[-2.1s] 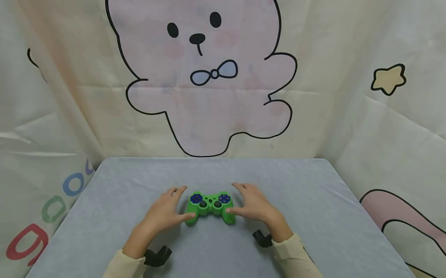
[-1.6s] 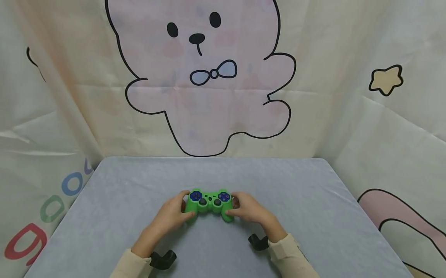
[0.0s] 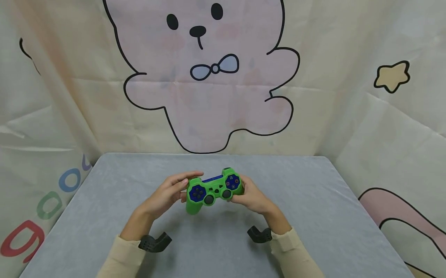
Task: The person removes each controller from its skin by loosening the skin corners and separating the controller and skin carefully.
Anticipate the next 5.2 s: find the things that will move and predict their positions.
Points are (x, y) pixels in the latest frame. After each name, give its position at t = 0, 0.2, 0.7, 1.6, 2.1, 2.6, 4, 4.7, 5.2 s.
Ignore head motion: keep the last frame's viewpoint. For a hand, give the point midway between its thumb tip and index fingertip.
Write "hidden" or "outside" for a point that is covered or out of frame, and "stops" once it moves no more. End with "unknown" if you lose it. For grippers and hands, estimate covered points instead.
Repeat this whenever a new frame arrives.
blue game controller with green silicone skin: (215, 189) (216, 192) (218, 196) (221, 198) (220, 203) (218, 208) (218, 186) (224, 179) (224, 183)
left hand: (199, 178) (200, 186) (204, 192) (209, 194) (206, 203) (200, 203) (192, 185) (195, 185) (201, 187)
right hand: (226, 192) (227, 194) (229, 197) (229, 198) (230, 205) (233, 211) (229, 194) (233, 187) (234, 192)

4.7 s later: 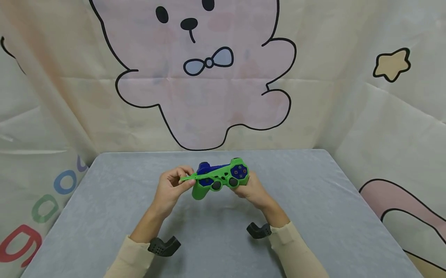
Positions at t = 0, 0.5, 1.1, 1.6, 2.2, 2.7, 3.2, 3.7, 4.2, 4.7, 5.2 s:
blue game controller with green silicone skin: (220, 177) (221, 181) (216, 181) (219, 172) (209, 173) (213, 186) (218, 191) (220, 199) (221, 202) (219, 199) (220, 186)
left hand: (191, 184) (197, 186) (191, 178) (200, 176) (194, 171) (198, 178) (203, 183) (205, 188) (205, 192) (206, 199) (205, 189)
right hand: (231, 185) (232, 189) (227, 189) (231, 185) (230, 174) (234, 174) (240, 187) (246, 200) (250, 200) (255, 195) (254, 180)

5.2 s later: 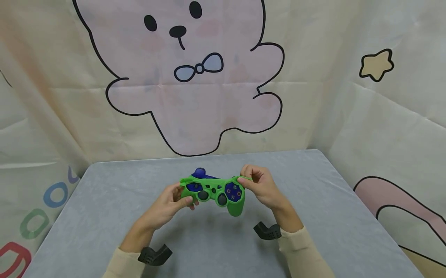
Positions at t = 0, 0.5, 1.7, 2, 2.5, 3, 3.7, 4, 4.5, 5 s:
blue game controller with green silicone skin: (214, 190) (207, 184) (212, 176) (212, 175) (217, 173) (216, 174) (216, 174) (217, 174) (208, 185) (204, 188)
left hand: (199, 194) (192, 182) (196, 179) (196, 182) (199, 190) (199, 188) (199, 188) (198, 187) (191, 179) (193, 191)
right hand: (248, 183) (240, 193) (220, 186) (223, 189) (229, 189) (227, 187) (229, 188) (227, 189) (218, 190) (214, 194)

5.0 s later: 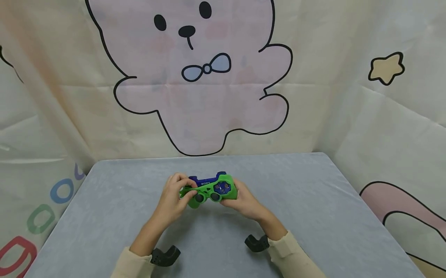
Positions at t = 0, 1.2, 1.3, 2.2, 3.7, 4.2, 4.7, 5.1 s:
blue game controller with green silicone skin: (210, 188) (220, 181) (221, 179) (227, 170) (226, 169) (221, 173) stops
left hand: (199, 191) (212, 196) (214, 197) (204, 184) (205, 195) (204, 189) (201, 199) (200, 195)
right hand: (220, 194) (230, 185) (232, 183) (238, 185) stops

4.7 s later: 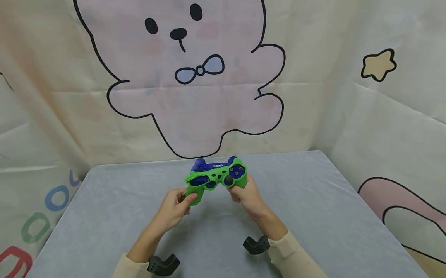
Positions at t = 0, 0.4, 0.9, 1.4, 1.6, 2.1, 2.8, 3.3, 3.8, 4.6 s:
blue game controller with green silicone skin: (218, 175) (218, 173) (220, 170) (207, 175) (207, 175) (212, 180) (215, 183) (214, 180) (208, 177) (203, 174)
left hand: (197, 202) (196, 198) (199, 191) (194, 181) (192, 180) (197, 184) (202, 187) (202, 186) (193, 181) (186, 179)
right hand: (230, 185) (231, 184) (232, 185) (226, 176) (232, 168) (228, 180) (233, 181) (234, 180) (230, 185) (230, 171)

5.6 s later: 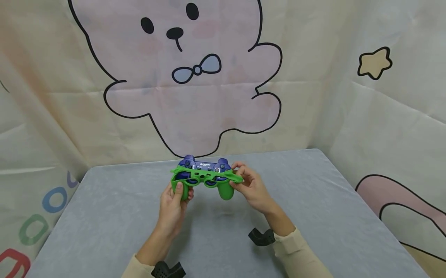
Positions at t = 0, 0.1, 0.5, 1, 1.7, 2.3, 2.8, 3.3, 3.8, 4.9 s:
blue game controller with green silicone skin: (203, 175) (205, 176) (203, 178) (203, 174) (212, 178) (219, 178) (220, 179) (224, 176) (226, 175) (219, 182)
left hand: (186, 178) (186, 179) (183, 178) (185, 178) (195, 181) (204, 187) (203, 187) (209, 202) (216, 204) (192, 187)
right hand: (236, 184) (238, 184) (238, 190) (229, 170) (232, 169) (238, 166) (235, 169) (243, 165) (248, 165) (236, 168)

